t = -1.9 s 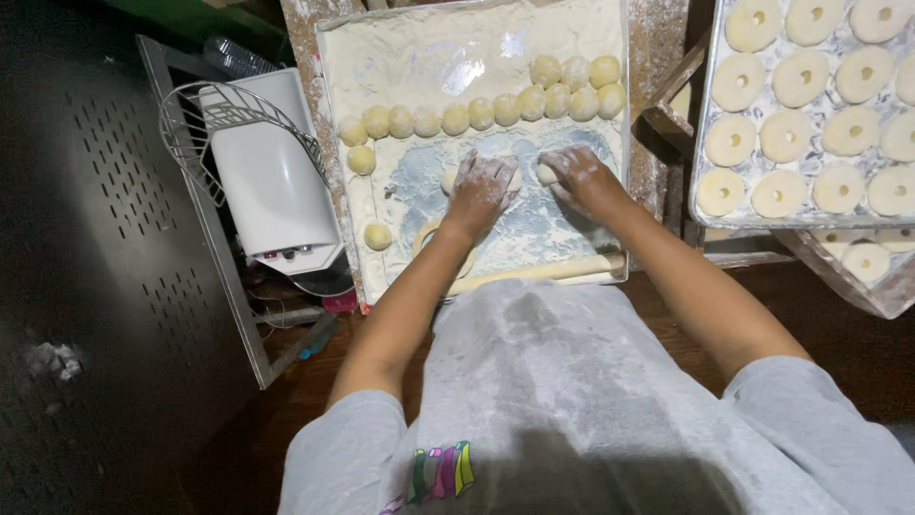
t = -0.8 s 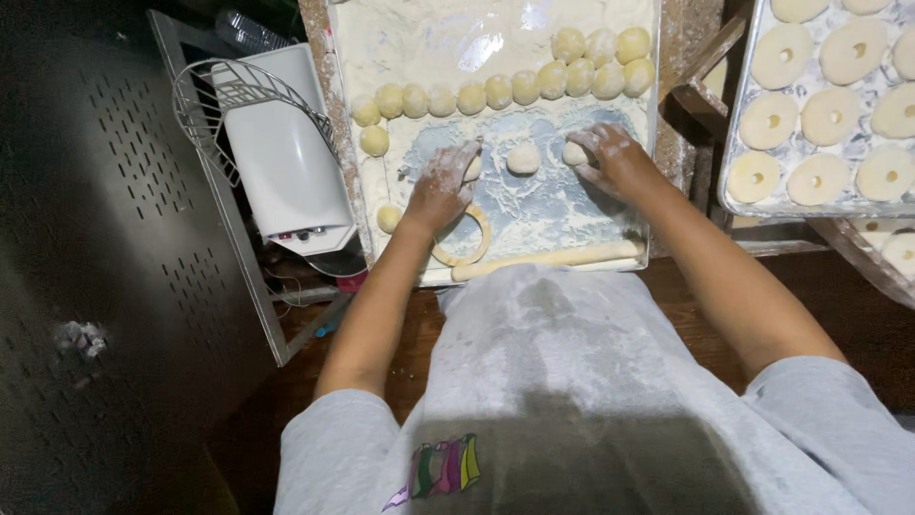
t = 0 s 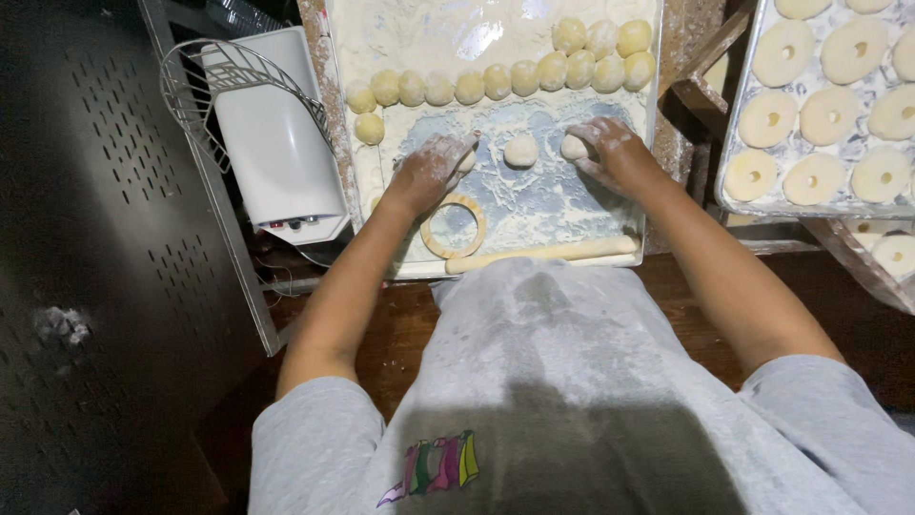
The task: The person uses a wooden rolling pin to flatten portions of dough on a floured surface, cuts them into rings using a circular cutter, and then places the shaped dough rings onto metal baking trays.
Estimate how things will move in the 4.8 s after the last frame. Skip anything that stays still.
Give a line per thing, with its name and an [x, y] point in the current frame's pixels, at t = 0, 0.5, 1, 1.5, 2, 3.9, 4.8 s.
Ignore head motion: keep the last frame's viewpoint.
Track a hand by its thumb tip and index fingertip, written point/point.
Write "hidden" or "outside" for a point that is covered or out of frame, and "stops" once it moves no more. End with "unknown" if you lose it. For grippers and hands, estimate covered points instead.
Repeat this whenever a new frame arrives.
wooden rolling pin: [543, 255] [543, 255] [543, 255] [530, 232] [523, 147] [542, 141] [532, 236]
left hand: [457, 172]/[469, 145] [470, 173]/[477, 141] [481, 245]/[475, 210] [478, 227]/[460, 218] [463, 130]/[452, 124] [516, 105]/[480, 71] [457, 157]/[450, 149]
right hand: [582, 164]/[571, 131] [584, 163]/[574, 130] [590, 251]/[591, 215] [597, 251]/[610, 235] [583, 115]/[614, 77] unknown

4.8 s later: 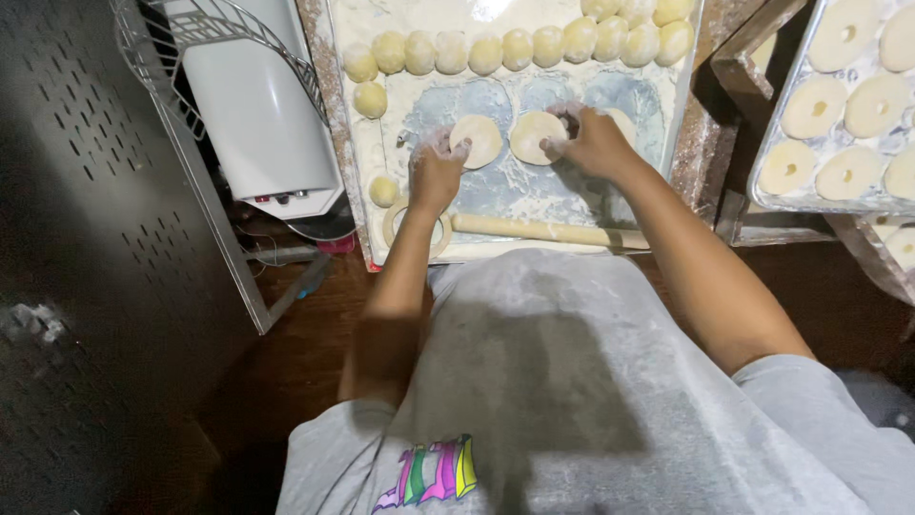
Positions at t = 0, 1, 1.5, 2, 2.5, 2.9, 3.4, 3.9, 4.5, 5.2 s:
wooden rolling pin: [550, 230] [567, 238] [555, 173] [561, 132] [557, 210] [551, 230] [557, 200] [558, 259] [576, 236] [596, 209]
wooden ring cutter: [416, 230] [416, 230] [416, 230] [416, 230] [427, 226] [427, 231] [448, 155] [493, 155] [487, 156] [479, 156]
left hand: [471, 143]/[462, 132] [504, 241]/[508, 207] [497, 183]/[502, 158] [531, 153]/[497, 79] [472, 240]/[432, 194] [453, 249]/[426, 202] [476, 183]/[429, 121] [508, 187]/[497, 118] [571, 198]/[563, 149] [513, 170]/[460, 131]
right hand: [549, 147]/[552, 118] [626, 134]/[632, 115] [617, 159]/[622, 126] [588, 145]/[644, 92] [577, 234]/[593, 189] [589, 239]/[589, 216] [608, 237]/[610, 215] [602, 260]/[602, 244] [447, 192]/[446, 187] [554, 105]/[560, 87]

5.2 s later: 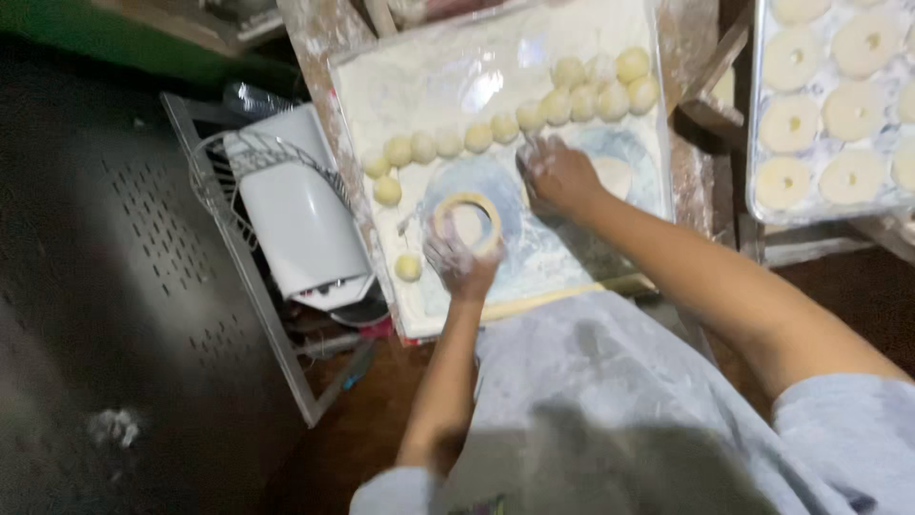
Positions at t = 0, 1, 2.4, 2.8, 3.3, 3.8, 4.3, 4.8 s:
wooden ring cutter: [466, 225] [454, 182] [506, 194] [503, 181] [523, 186] [516, 227] [582, 183] [596, 202]
round dough piece: [463, 226] [444, 177] [483, 185] stops
round dough piece: hidden [533, 163] [522, 170] [518, 145] [555, 144] [556, 190] [600, 150] [600, 150]
round dough piece: [612, 177] [612, 177] [612, 177] [612, 177] [612, 177] [612, 177] [591, 181] [607, 201]
left hand: [501, 232]/[446, 206] [494, 213]/[439, 196] [550, 200]/[514, 167] [551, 209]/[517, 179] [568, 216]/[529, 177] [556, 216]/[520, 179] [621, 200]/[606, 155] [631, 217]/[625, 165]
right hand: [524, 172]/[527, 156] [549, 167]/[550, 158] [598, 180]/[601, 155] [619, 192]/[627, 160] [607, 196]/[621, 159] [604, 199]/[615, 164] [647, 202]/[672, 168] [643, 209]/[675, 175]

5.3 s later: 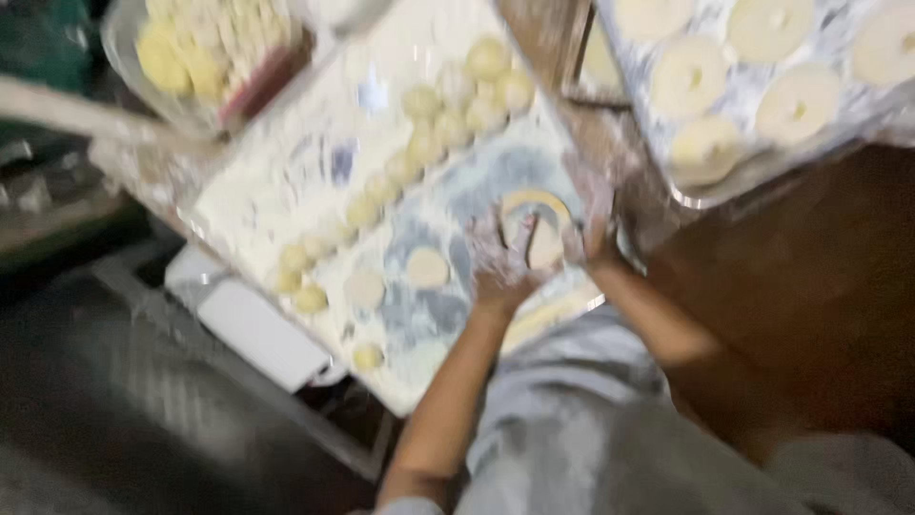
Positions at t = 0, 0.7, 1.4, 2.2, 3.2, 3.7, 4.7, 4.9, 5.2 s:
wooden ring cutter: [533, 230] [512, 153] [430, 161] [455, 274] stops
round dough piece: [427, 267] [427, 267] [414, 167] [450, 191] stops
round dough piece: [542, 242] [500, 152] [532, 156] stops
small metal hole cutter: hidden hidden hidden hidden [353, 277] [356, 260] [356, 256] [356, 257] [346, 267]
left hand: [551, 213]/[512, 185] [558, 192]/[505, 154] [490, 221]/[438, 200] [370, 315]/[350, 313] [352, 280]/[354, 264] [349, 266]/[356, 252] [356, 255]/[356, 249] [357, 255]/[356, 248] [344, 267]/[343, 260]
right hand: [570, 196]/[588, 157] [569, 207]/[603, 143] [560, 187]/[602, 141] [499, 298]/[487, 278] [541, 275]/[537, 252] [543, 271]/[538, 247] [541, 265]/[533, 241] [536, 263]/[529, 238] [539, 255]/[535, 236]

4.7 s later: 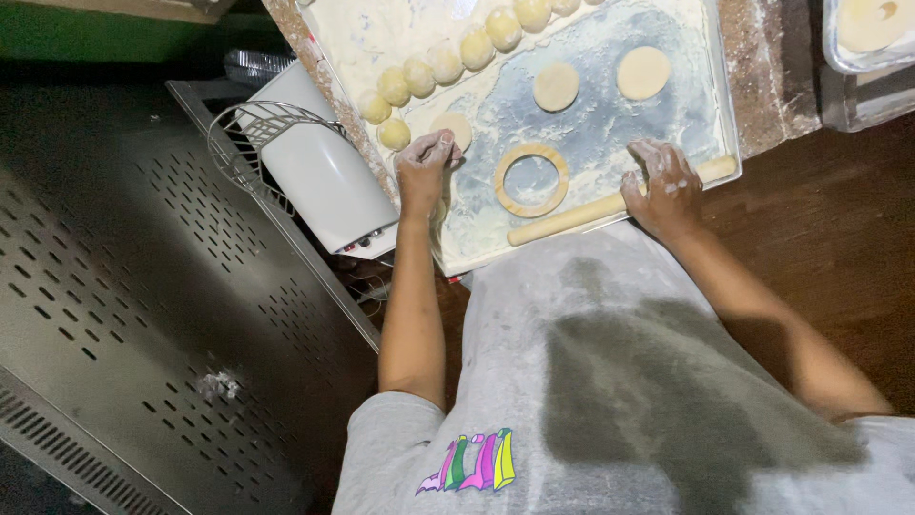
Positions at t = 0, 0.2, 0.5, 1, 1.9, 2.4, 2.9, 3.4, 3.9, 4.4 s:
round dough piece: [555, 86] [555, 86] [555, 86] [555, 86] [555, 86] [555, 86] [555, 86] [560, 97] [565, 130] [634, 170]
round dough piece: [643, 73] [643, 73] [643, 73] [643, 73] [643, 73] [643, 73] [623, 94] [783, 112] outside outside
small metal hole cutter: [446, 137] [446, 137] [440, 139] [567, 85] [659, 76] [665, 62] hidden hidden hidden hidden
left hand: [449, 134]/[447, 133] [450, 133]/[447, 131] [441, 135]/[438, 133] [573, 84]/[565, 79] [665, 78]/[659, 74] [672, 73]/[661, 72] [569, 95]/[561, 64] [570, 104]/[549, 79] [574, 142]/[524, 122] [621, 176]/[593, 162]
right hand: [629, 175]/[630, 145] [625, 173]/[627, 142] [634, 159]/[637, 136] [661, 157]/[670, 155] [680, 150]/[689, 155] [675, 132]/[692, 135] [630, 108]/[637, 87] [880, 96]/[830, 47] outside outside

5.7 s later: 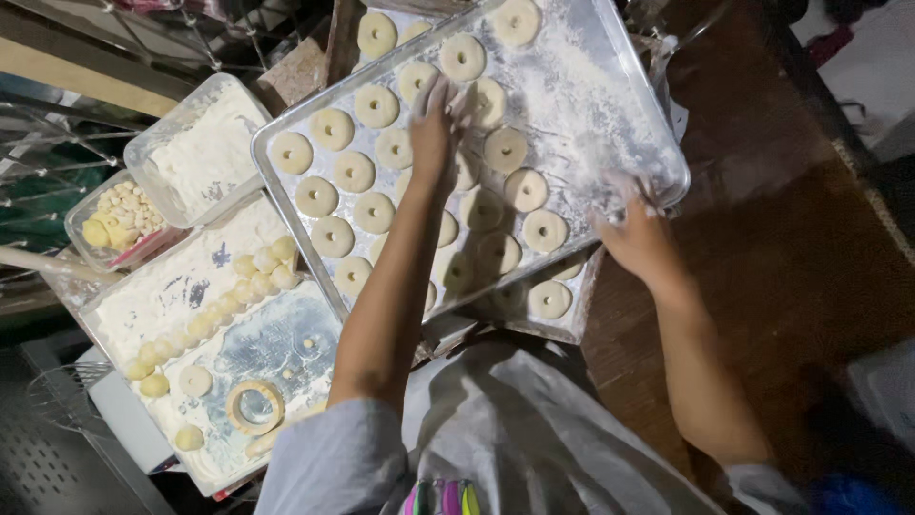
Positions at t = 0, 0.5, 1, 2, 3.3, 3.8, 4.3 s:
round dough piece: [196, 381] [196, 381] [201, 375] [212, 379] [197, 390] [179, 400] [196, 421]
round dough piece: [516, 21] [483, 41] hidden hidden hidden hidden hidden
left hand: [441, 87]/[439, 75] [197, 386]/[185, 378] [178, 393]/[163, 381] [166, 403]/[162, 382] [141, 411]/[146, 392] [120, 423]/[123, 405] [139, 440]/[141, 421]
right hand: [586, 208]/[595, 171] [497, 54]/[498, 13] unknown

